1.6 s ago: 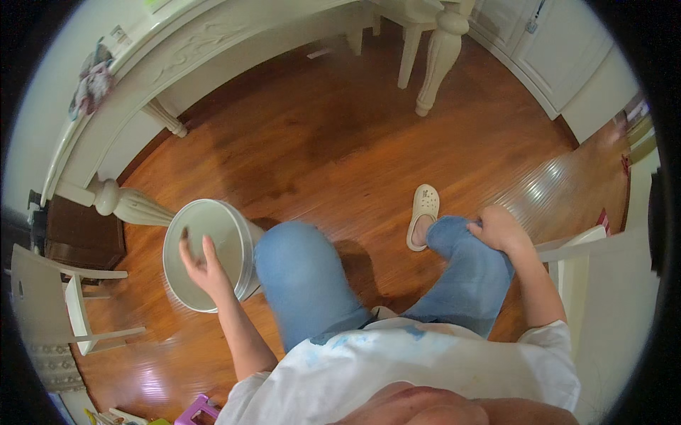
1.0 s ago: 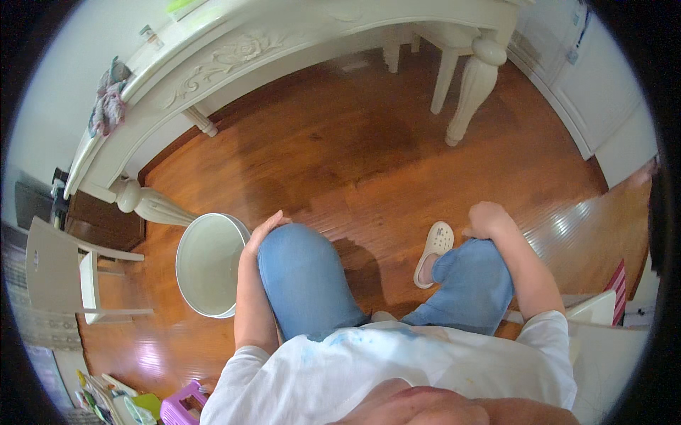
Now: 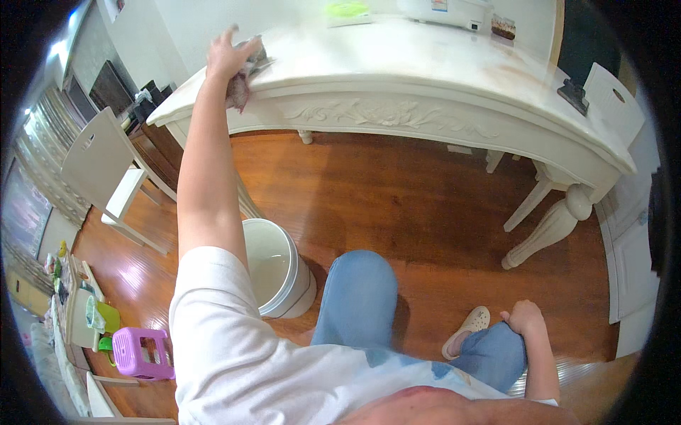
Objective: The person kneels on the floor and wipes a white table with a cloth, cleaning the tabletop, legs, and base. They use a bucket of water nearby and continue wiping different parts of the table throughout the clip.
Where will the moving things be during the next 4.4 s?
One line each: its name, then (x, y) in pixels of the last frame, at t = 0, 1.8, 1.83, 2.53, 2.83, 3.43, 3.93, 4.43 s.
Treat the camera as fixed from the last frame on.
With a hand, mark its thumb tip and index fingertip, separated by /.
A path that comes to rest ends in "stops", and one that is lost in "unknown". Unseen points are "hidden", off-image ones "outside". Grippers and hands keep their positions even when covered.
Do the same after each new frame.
gray, pink and blue cloth: (245, 70) (631, 168) (632, 168) (624, 168) (598, 146) (626, 177) (605, 179) (581, 152)
left hand: (259, 43)/(232, 29) (512, 93)/(506, 86) (512, 94)/(507, 87) (521, 98)/(516, 92) (513, 95)/(508, 86) (512, 91)/(509, 88) stops
right hand: (502, 317)/(515, 317) (615, 159)/(625, 156) (616, 160)/(626, 157) (622, 158)/(629, 161) (583, 147)/(596, 137) (626, 167)/(631, 171) (602, 169)/(609, 166) (567, 159)/(575, 152)

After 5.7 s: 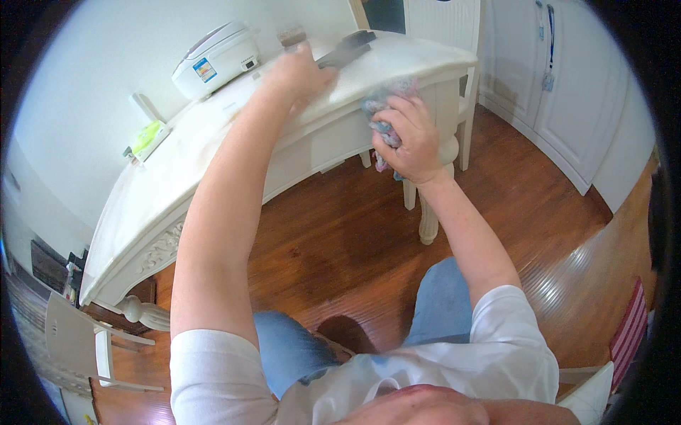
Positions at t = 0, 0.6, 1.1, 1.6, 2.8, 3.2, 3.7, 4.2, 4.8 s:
gray, pink and blue cloth: (387, 115) (448, 101) (303, 146) (428, 108) (483, 109) (404, 114) (440, 89) (458, 83) (417, 87)
flat dark phone: (338, 57) (324, 63) stops
left hand: (337, 71)/(300, 53) (219, 153)/(196, 147) (213, 162)/(199, 161) (214, 163)/(199, 162) (207, 164)/(196, 164) stops
right hand: (380, 128)/(380, 118) (439, 92)/(450, 88) (293, 183)/(296, 168) (412, 104)/(423, 95) (484, 92)/(494, 86) (392, 116)/(410, 90) (437, 98)/(433, 75) (453, 82)/(457, 62) (403, 103)/(394, 75)

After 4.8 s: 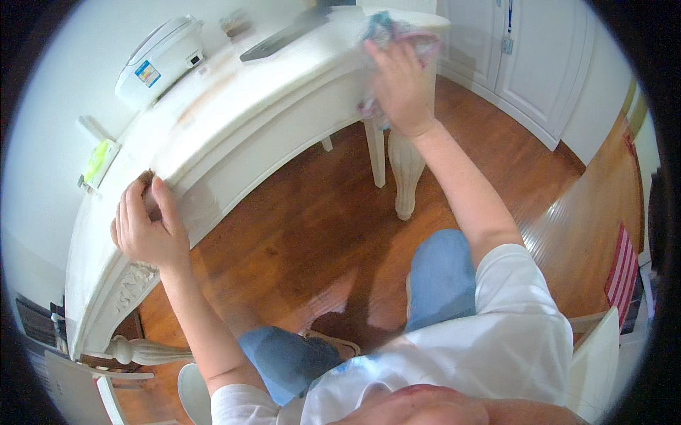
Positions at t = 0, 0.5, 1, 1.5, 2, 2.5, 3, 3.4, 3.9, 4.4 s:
gray, pink and blue cloth: (392, 53) (312, 99) (390, 70) (262, 126) (343, 106) (280, 121) (362, 86) (269, 143) (232, 166) (319, 123)
left hand: (156, 177)/(149, 179) (156, 176)/(150, 179) (156, 175)/(151, 178) (156, 179)/(150, 179) (159, 176)/(153, 179) (157, 182)/(150, 181) (169, 189)/(155, 183) (264, 250)/(246, 236) (268, 253)/(257, 243) (271, 253)/(263, 244)
right hand: (376, 73)/(366, 42) (308, 124)/(292, 88) (382, 67)/(387, 35) (265, 163)/(239, 144) (341, 105)/(330, 73) (284, 137)/(255, 108) (358, 77)/(361, 42) (264, 145)/(259, 92) (241, 180)/(208, 158) (316, 107)/(311, 63)

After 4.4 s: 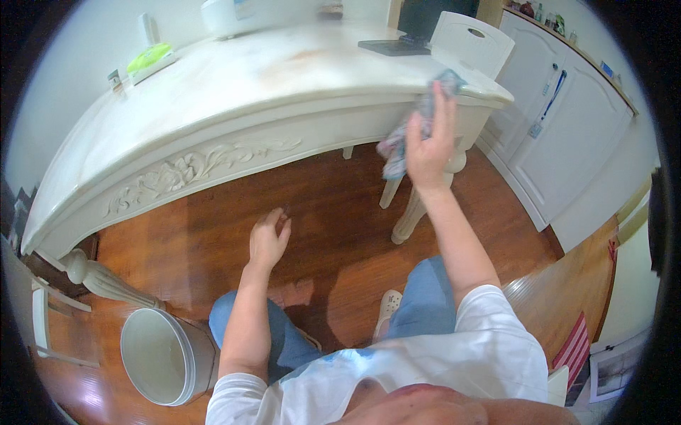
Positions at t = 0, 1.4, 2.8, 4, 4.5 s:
gray, pink and blue cloth: (415, 125) (486, 116) (267, 212) (204, 136) (100, 207)
left hand: (286, 223)/(281, 212) (288, 227)/(284, 221) (287, 213)/(229, 196) (221, 171)/(223, 131) (119, 204)/(80, 192)
right hand: (417, 113)/(433, 82) (486, 107)/(507, 92) (387, 225)/(380, 214) (389, 255)/(390, 246) (384, 256)/(385, 247)

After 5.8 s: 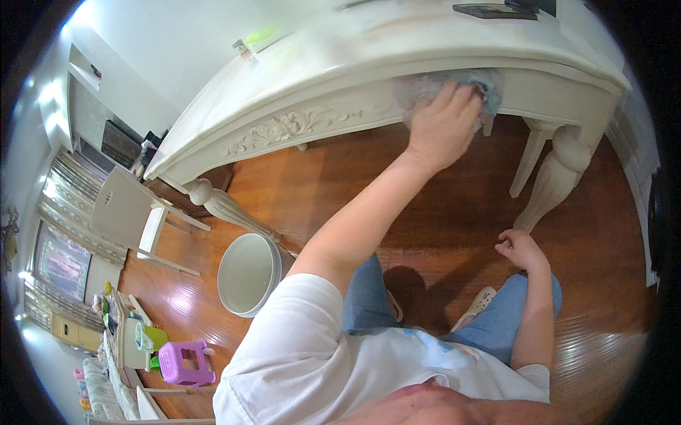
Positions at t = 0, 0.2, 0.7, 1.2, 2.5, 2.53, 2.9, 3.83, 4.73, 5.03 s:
gray, pink and blue cloth: (452, 93) (399, 107) (303, 148) (401, 132) (481, 119) (497, 121) (585, 129) (589, 135) (599, 178) (588, 152)
left hand: (470, 121)/(476, 97) (421, 133)/(420, 115) (327, 153)/(314, 137) (422, 150)/(419, 132) (381, 134)/(381, 127) (382, 133)/(383, 125) (401, 121)/(404, 117) (410, 120)/(415, 122) (388, 113)/(401, 125) (388, 113)/(401, 124)
right hand: (498, 248)/(502, 239) (495, 251)/(500, 241) (493, 254)/(497, 242) (489, 253)/(493, 243) (474, 131)/(464, 118) (492, 132)/(484, 120) (573, 138)/(586, 125) (583, 140)/(589, 125) (598, 170)/(607, 169) (577, 152)/(591, 146)

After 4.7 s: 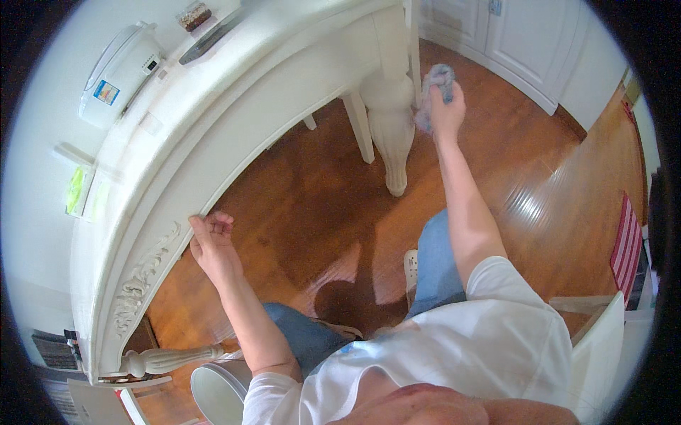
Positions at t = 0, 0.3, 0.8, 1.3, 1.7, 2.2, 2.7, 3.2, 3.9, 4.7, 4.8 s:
gray, pink and blue cloth: (436, 91) (407, 79) (406, 34) (241, 149) (389, 39) (249, 163) (279, 211) (265, 238) (138, 321) (132, 332) (139, 325)
left hand: (190, 218)/(209, 216) (190, 218)/(209, 215) (195, 215)/(213, 216) (197, 214)/(212, 210) (204, 209)/(223, 209) (248, 207)/(263, 206) (254, 233)/(234, 213) (273, 242)/(241, 211) (135, 316)/(129, 328) (132, 327)/(125, 338) (141, 318)/(131, 329)
right hand: (430, 85)/(440, 75) (395, 90)/(407, 71) (404, 36)/(414, 24) (241, 185)/(230, 172) (364, 54)/(384, 32) (246, 193)/(223, 180) (291, 188)/(267, 176) (290, 255)/(274, 205) (398, 197)/(399, 193) (387, 202)/(388, 198) (387, 203)/(387, 200)

